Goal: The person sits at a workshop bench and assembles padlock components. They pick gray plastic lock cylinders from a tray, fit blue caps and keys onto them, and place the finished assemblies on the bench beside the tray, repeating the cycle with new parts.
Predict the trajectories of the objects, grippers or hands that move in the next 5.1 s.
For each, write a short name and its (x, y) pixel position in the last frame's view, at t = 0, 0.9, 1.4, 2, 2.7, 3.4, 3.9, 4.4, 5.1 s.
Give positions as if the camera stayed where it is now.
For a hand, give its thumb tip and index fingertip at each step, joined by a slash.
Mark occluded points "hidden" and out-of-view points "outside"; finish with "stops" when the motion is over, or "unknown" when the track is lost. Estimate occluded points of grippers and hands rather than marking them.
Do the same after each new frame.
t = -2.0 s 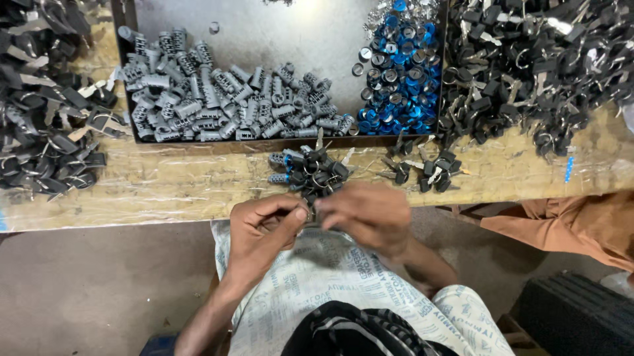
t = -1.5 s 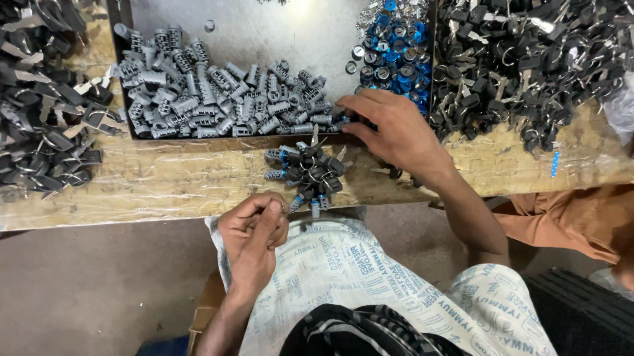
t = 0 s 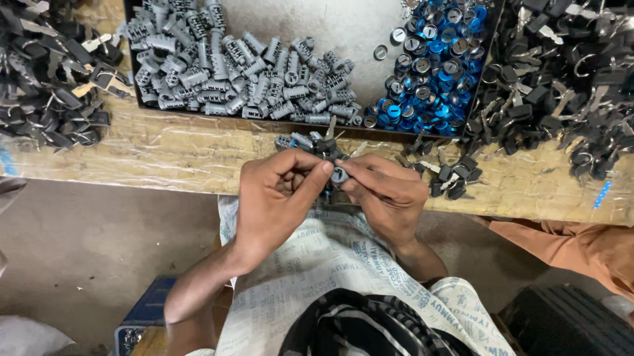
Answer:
bunch of black-headed keys with lock cylinders: (323, 150) (323, 150) (323, 150) (323, 150) (323, 150) (323, 150) (323, 150) (323, 150) (308, 164)
gray plastic lock cylinder: (339, 175) (344, 193) (270, 170) (287, 173) (325, 200) (294, 192) (337, 214) (324, 230) (279, 173)
blue metal lock cap: (380, 52) (380, 52) (381, 56) (380, 20) (373, 126) (373, 24) (338, 197) (326, 224) (275, 164)
left hand: (327, 166)/(324, 175) (348, 203)/(347, 186) (264, 169)/(267, 156) (281, 172)/(281, 161) (322, 198)/(324, 189) (291, 189)/(292, 179) (318, 215)/(331, 203) (330, 243)/(338, 234) (282, 173)/(290, 166)
right hand: (347, 181)/(344, 163) (338, 208)/(355, 189) (387, 81)/(388, 62) (404, 41)/(390, 9) (374, 144)/(380, 141) (396, 44)/(386, 18) (350, 208)/(352, 193) (319, 244)/(337, 230) (331, 169)/(347, 156)

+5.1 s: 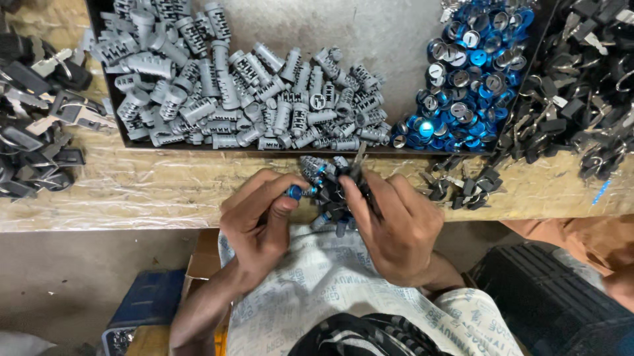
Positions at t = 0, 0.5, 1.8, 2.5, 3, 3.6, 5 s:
gray plastic lock cylinder: (292, 195) (314, 194) hidden hidden hidden hidden hidden
blue metal lock cap: (294, 192) (318, 192) hidden hidden hidden hidden hidden
tiny silver shutter plate: hidden hidden outside (365, 202) (291, 160) hidden (361, 191)
left hand: (297, 196)/(302, 183) (318, 195)/(328, 187) (302, 194)/(323, 178) (363, 209)/(365, 203) (289, 161)/(285, 153) (280, 167)/(283, 161) (353, 202)/(351, 199)
right hand: (347, 184)/(365, 170) (364, 193)/(369, 192) (467, 9)/outside (367, 208)/(372, 195) outside outside (371, 188)/(370, 183)

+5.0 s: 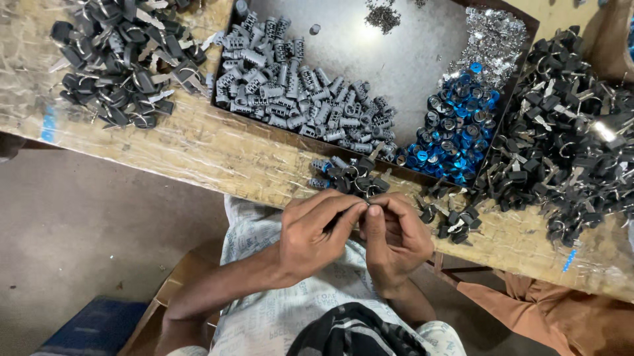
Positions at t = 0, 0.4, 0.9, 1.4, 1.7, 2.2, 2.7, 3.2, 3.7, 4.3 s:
gray plastic lock cylinder: hidden hidden hidden hidden hidden hidden hidden hidden (391, 124) (374, 213)
tiny silver shutter plate: (367, 203) (359, 205) hidden hidden hidden (286, 192) (311, 199) (337, 208) (318, 202) hidden
left hand: (360, 206)/(359, 201) (352, 199)/(349, 201) (316, 157)/(317, 161) (303, 170)/(306, 172) (264, 180)/(267, 191) (287, 188)/(289, 213) (287, 205)/(286, 223) (334, 216)/(338, 212) (315, 199)/(314, 201) (344, 206)/(353, 214)
right hand: (373, 205)/(373, 202) (366, 206)/(376, 200) outside outside (292, 134)/(302, 120) (337, 223)/(350, 206) (332, 231)/(345, 213) (339, 220)/(348, 203) (397, 132)/(412, 101) (382, 209)/(389, 198)

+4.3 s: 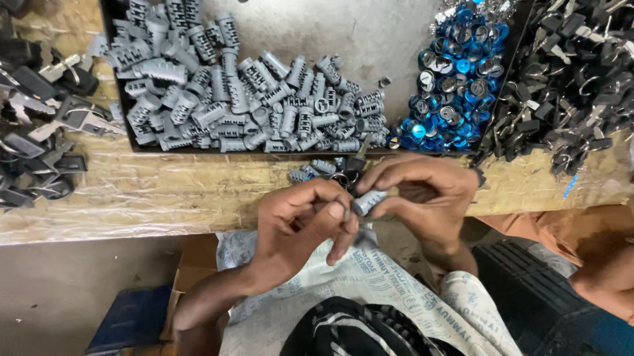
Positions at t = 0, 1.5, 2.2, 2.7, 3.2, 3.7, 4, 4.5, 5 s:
bunch of black-headed keys with lock cylinders: (342, 173) (342, 173) (342, 173) (342, 173) (342, 173) (342, 173) (342, 173) (342, 173) (336, 194)
gray plastic lock cylinder: (369, 202) (350, 202) (346, 204) (267, 192) (273, 192) (274, 199) (355, 235) (344, 250) (261, 209)
blue metal lock cap: hidden hidden hidden (445, 57) (386, 53) (380, 74) (361, 231) (346, 248) (263, 206)
left hand: (333, 206)/(346, 213) (338, 205)/(334, 211) (357, 215)/(343, 195) (261, 189)/(259, 179) (272, 192)/(268, 179) (268, 195)/(270, 187) (352, 237)/(351, 225) (355, 258)/(359, 245) (261, 208)/(264, 197)
right hand: (376, 197)/(382, 180) (350, 211)/(360, 188) (339, 215)/(349, 196) (445, 75)/(453, 62) (403, 67)/(399, 48) (391, 96)/(394, 83) (359, 233)/(367, 221) (337, 253)/(354, 251) (342, 182)/(362, 167)

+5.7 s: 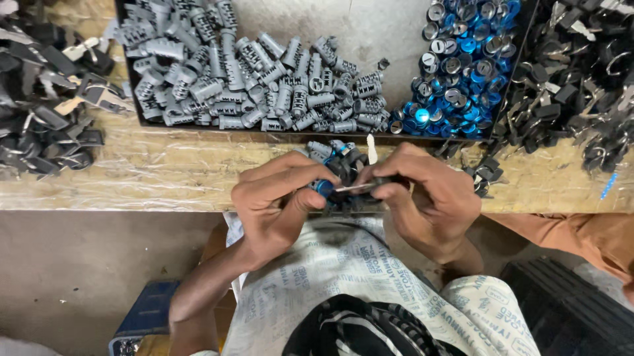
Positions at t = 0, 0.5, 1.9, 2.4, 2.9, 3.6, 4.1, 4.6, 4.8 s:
bunch of black-headed keys with lock cylinders: (352, 176) (337, 171) stops
gray plastic lock cylinder: (319, 188) (317, 173) hidden hidden hidden hidden hidden hidden hidden
blue metal lock cap: (324, 188) (321, 174) hidden hidden hidden hidden hidden hidden hidden
tiny silver shutter plate: hidden hidden (328, 180) (293, 153) (320, 165) (363, 183) (365, 174) (352, 152) (315, 154)
left hand: (329, 194)/(329, 175) (314, 164)/(314, 153) (325, 185)/(328, 180) (289, 157)/(281, 147) (282, 161)/(280, 156) (352, 184)/(354, 184) (359, 175)/(354, 170) (340, 154)/(345, 161) (307, 158)/(314, 162)
right hand: (372, 181)/(381, 163) (348, 170)/(344, 159) (353, 193)/(338, 178) outside outside (392, 180)/(384, 177) (376, 163)/(381, 159) (360, 151)/(373, 134) (330, 34)/(332, 39)

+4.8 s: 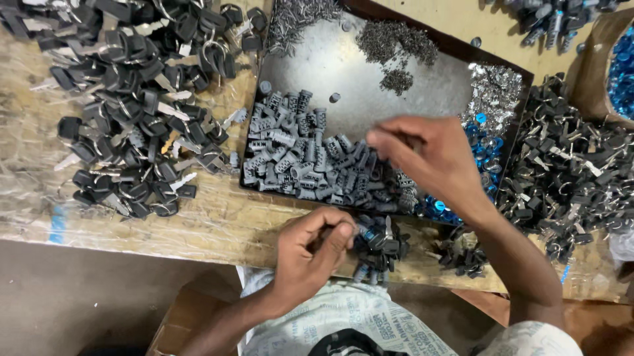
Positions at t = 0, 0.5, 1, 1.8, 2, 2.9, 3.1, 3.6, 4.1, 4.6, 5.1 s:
gray plastic lock cylinder: hidden hidden hidden hidden hidden (370, 150) (375, 156) (400, 242) (387, 254) (382, 249) (378, 245)
tiny silver shutter plate: (354, 227) (334, 230) (315, 232) (365, 257) (362, 252) hidden hidden hidden hidden hidden hidden
left hand: (348, 230)/(352, 234) (320, 221)/(323, 222) (308, 228)/(313, 230) (355, 254)/(362, 254) (349, 249)/(358, 250) (314, 228)/(317, 231) (316, 229)/(317, 231) (366, 255)/(373, 265) (373, 248)/(375, 256) (372, 244)/(367, 246) (372, 239)/(369, 239)
right hand: (378, 143)/(375, 145) (346, 63)/(341, 46) (364, 173)/(373, 167) (372, 256)/(380, 261) (370, 251)/(382, 251) (373, 161)/(375, 142) (381, 166)/(380, 149) (397, 245)/(406, 225) (388, 263)/(401, 244) (382, 259)/(395, 247) (379, 254)/(391, 243)

